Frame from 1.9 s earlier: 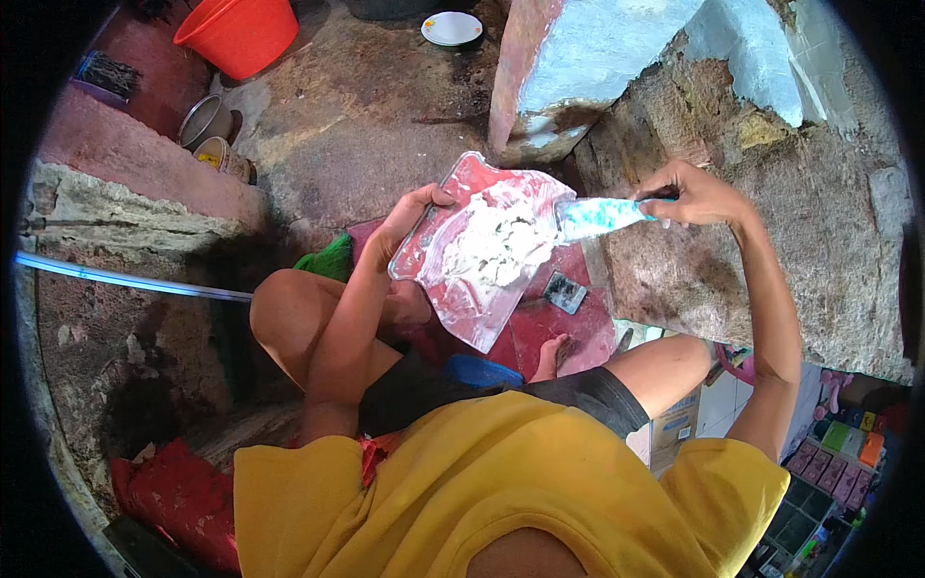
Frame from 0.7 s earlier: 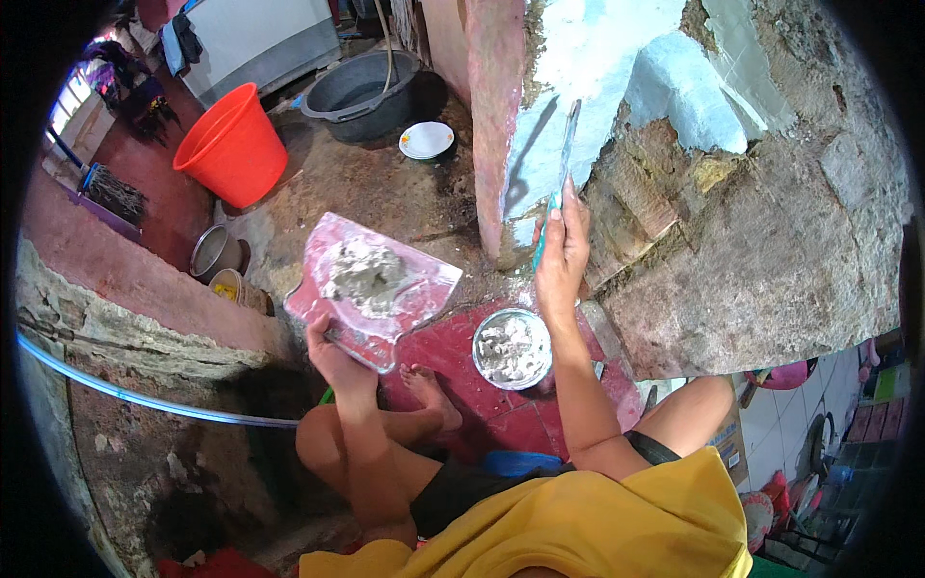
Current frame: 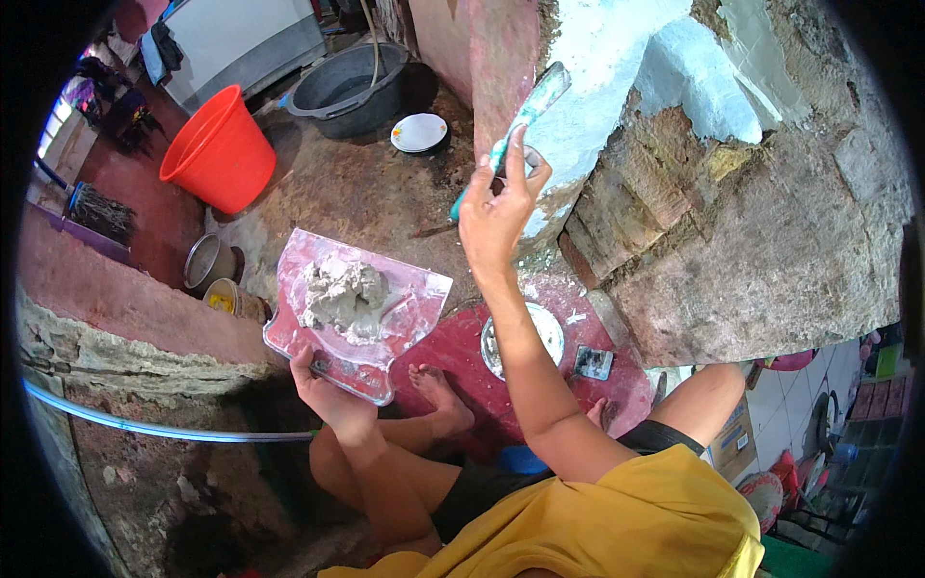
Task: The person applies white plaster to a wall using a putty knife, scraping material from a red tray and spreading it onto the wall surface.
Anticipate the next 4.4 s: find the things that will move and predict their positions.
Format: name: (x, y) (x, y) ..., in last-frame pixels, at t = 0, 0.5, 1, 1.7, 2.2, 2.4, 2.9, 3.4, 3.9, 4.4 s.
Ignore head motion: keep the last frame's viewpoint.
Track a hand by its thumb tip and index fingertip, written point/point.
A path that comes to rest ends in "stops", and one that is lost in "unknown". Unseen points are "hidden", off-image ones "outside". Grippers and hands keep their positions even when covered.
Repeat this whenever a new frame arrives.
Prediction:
putty knife with teal handle: (509, 139) (500, 142) (515, 137) (532, 138) (538, 132) (508, 126) (511, 123) (512, 131) (517, 133) (513, 125)
right hand: (487, 165)/(522, 129) (474, 175)/(512, 137) (489, 158)/(531, 124) (515, 149)/(552, 121) (521, 150)/(555, 126) (487, 131)/(529, 112) (485, 141)/(534, 112) (488, 150)/(536, 116) (495, 150)/(541, 118) (487, 142)/(533, 111)

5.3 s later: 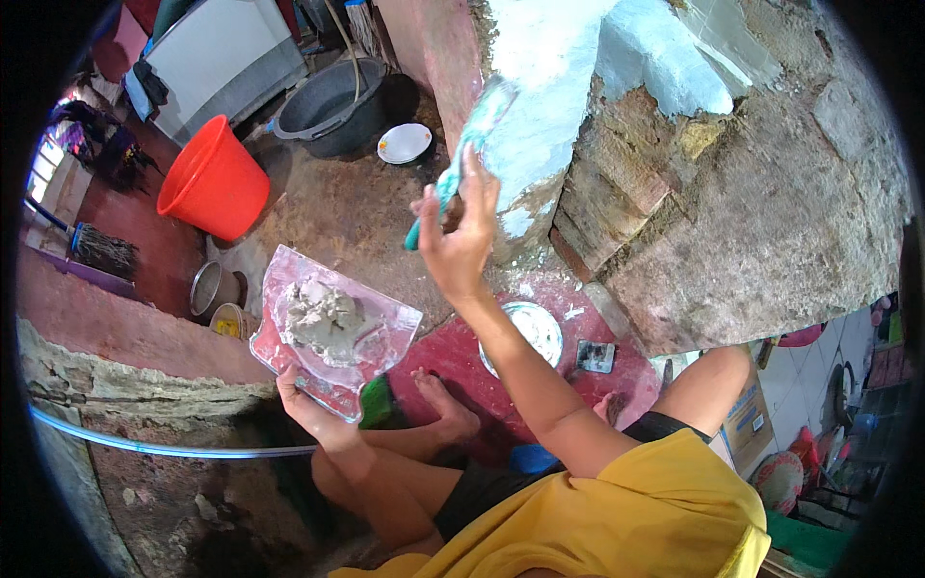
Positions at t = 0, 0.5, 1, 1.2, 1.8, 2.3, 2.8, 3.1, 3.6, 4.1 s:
red plastic tray with plaster: (331, 329) (330, 325) (330, 328) (330, 327) (330, 328) (330, 325) (330, 327) (328, 329) (345, 328) (454, 337)
putty knife with teal handle: (462, 156) (457, 143) (473, 143) (442, 154) (431, 170) (436, 155) (454, 146) (462, 156) (509, 221) (537, 320)
left hand: (289, 366)/(294, 333) (292, 368)/(297, 335) (291, 367)/(296, 334) (291, 366)/(297, 333) (291, 365)/(297, 332) (293, 362)/(298, 331) (293, 364)/(297, 334) (291, 367)/(296, 335) (301, 359)/(311, 333) (393, 353)/(418, 318)
right hand: (437, 193)/(469, 151) (427, 171)/(468, 121) (446, 156)/(490, 121) (414, 172)/(456, 134) (409, 184)/(447, 144) (417, 166)/(451, 127) (436, 153)/(476, 125) (438, 166)/(480, 134) (517, 243)/(511, 189) (557, 334)/(539, 314)

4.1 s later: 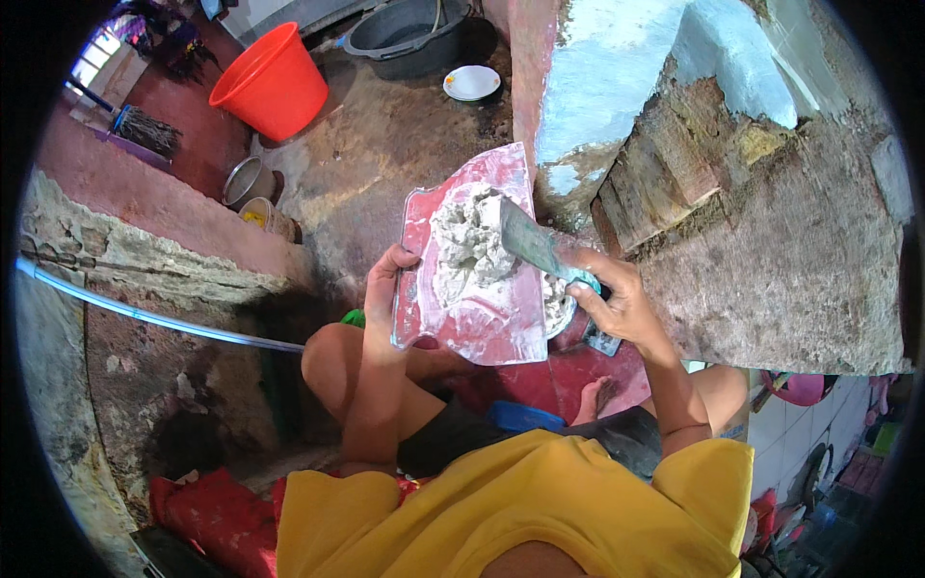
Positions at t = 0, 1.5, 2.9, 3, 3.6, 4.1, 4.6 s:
red plastic tray with plaster: (471, 257) (516, 278) (477, 234) stops
putty knife with teal handle: (556, 263) (611, 332) (651, 1) outside outside outside outside
left hand: (408, 257)/(441, 230) (461, 285)/(489, 274) (434, 246)/(460, 226) stops
right hand: (572, 284)/(560, 257) (625, 333)/(616, 321) (706, 39)/outside (711, 31)/outside outside outside outside

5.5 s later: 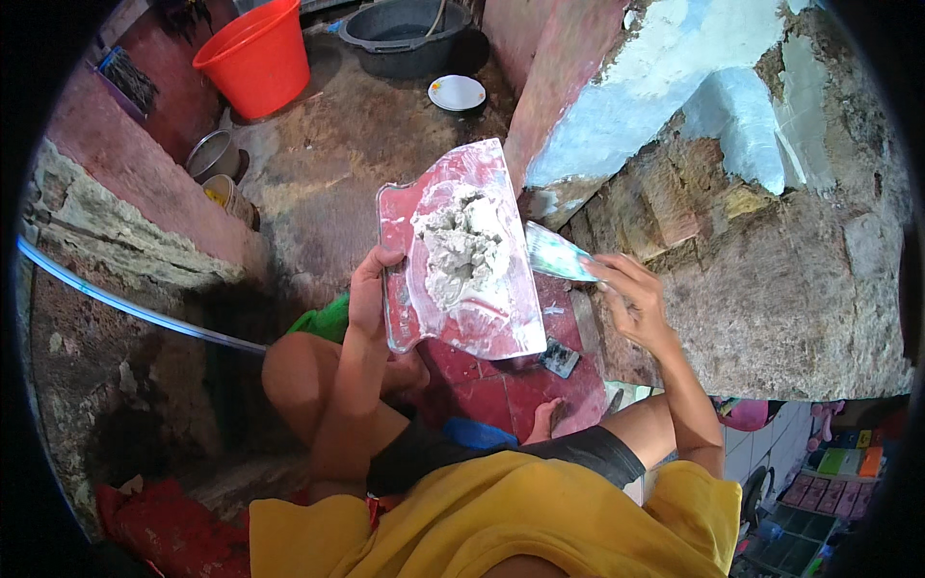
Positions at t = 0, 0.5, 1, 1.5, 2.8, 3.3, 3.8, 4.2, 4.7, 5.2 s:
red plastic tray with plaster: (460, 253) (464, 240) (464, 232) (475, 241) (501, 278) (496, 274) (492, 273) (499, 273) (486, 267) (471, 257)
putty knife with teal handle: (581, 266) (588, 318) (542, 319) (538, 322) (565, 308) (589, 293) (580, 278) (570, 272) (572, 292) (603, 298)
left hand: (397, 250)/(431, 228) (426, 249)/(455, 240) (442, 267)/(467, 263) (449, 276)/(470, 275) (468, 283)/(494, 271) (462, 276)/(492, 263) (458, 270)/(485, 257) (436, 264)/(467, 242) (422, 260)/(451, 240) (410, 255)/(436, 237)
right hand: (607, 283)/(588, 261) (608, 313)/(595, 298) (556, 319)/(547, 305) (543, 312)/(536, 300) (593, 316)/(576, 293) (615, 306)/(595, 278) (614, 296)/(591, 268) (584, 290)/(572, 270) (584, 310)/(574, 291) (614, 315)/(605, 301)

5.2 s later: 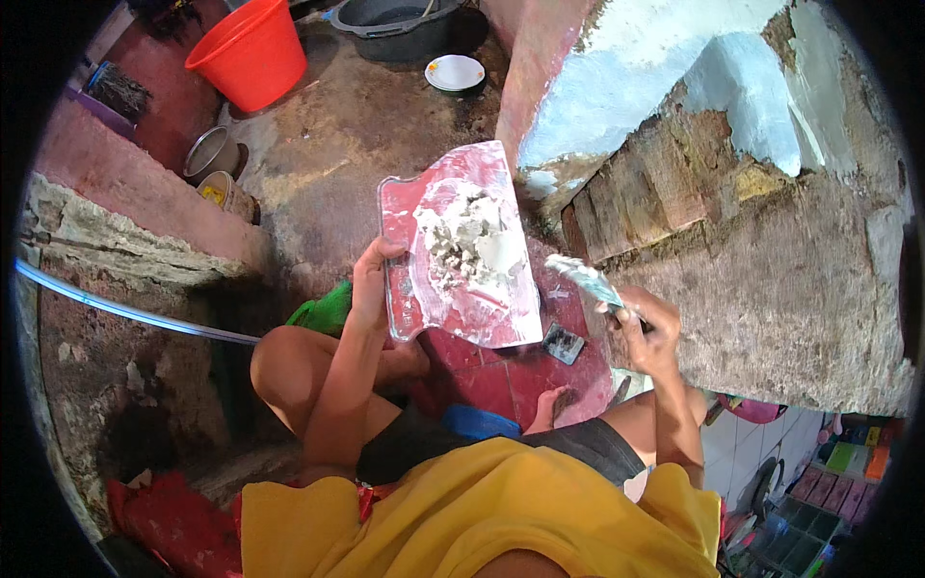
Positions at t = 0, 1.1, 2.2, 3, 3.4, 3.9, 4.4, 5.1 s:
red plastic tray with plaster: (460, 249) (467, 256) (479, 294) (481, 266) (476, 271) (476, 278) (472, 275) (470, 261)
putty knife with teal handle: (601, 292) (581, 251) (587, 305) (589, 287) (575, 260) (582, 245) (591, 250) (575, 252)
left hand: (396, 248)/(423, 228) (396, 252)/(427, 232) (439, 260)/(470, 254) (434, 249)/(464, 239) (430, 254)/(459, 243) (414, 260)/(448, 238) (410, 258)/(445, 237) (401, 249)/(437, 226)
right hand: (613, 310)/(603, 295) (583, 276)/(577, 248) (641, 317)/(605, 295) (594, 313)/(582, 287) (612, 259)/(601, 245) (581, 238)/(593, 253) (601, 245)/(603, 257) (588, 276)/(575, 245)

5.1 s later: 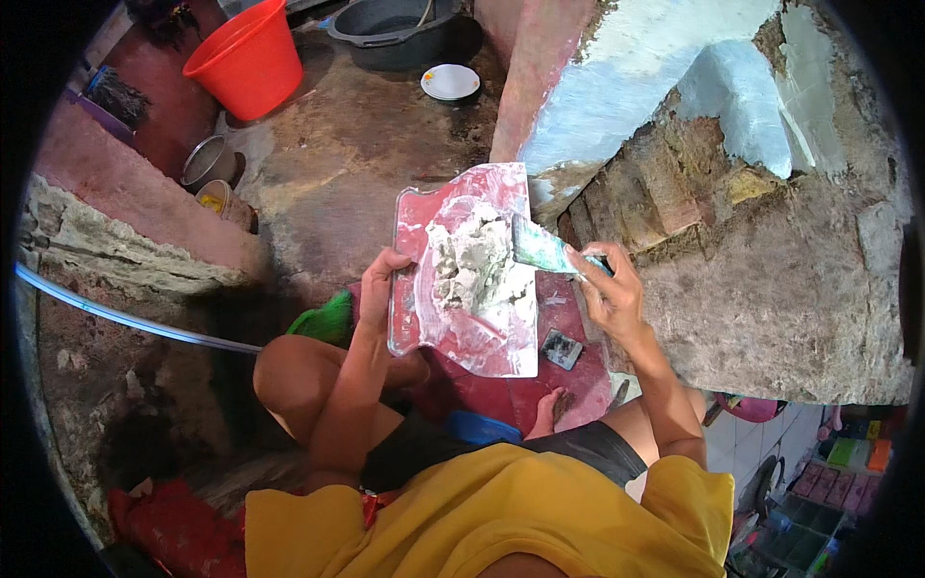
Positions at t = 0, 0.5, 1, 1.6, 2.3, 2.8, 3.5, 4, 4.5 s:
red plastic tray with plaster: (467, 269) (456, 264) (476, 276) (471, 314) (476, 317) (473, 290) (452, 222) (459, 229) (461, 232)
putty knife with teal handle: (569, 257) (576, 276) (560, 242) (642, 269) (585, 310) (595, 284) (613, 174) (689, 82) (681, 50)
left hand: (398, 258)/(433, 235) (390, 257)/(421, 235) (408, 258)/(438, 242) (425, 275)/(454, 274) (438, 274)/(460, 274) (437, 255)/(459, 256) (396, 222)/(420, 209) (405, 225)/(430, 212) (407, 227)/(435, 216)
right hand: (583, 281)/(569, 251) (590, 296)/(583, 269) (580, 266)/(566, 235) (658, 268)/(648, 256) (598, 305)/(594, 295) (609, 284)/(606, 271) (622, 207)/(615, 170) (693, 92)/(668, 98) (684, 42)/(664, 65)

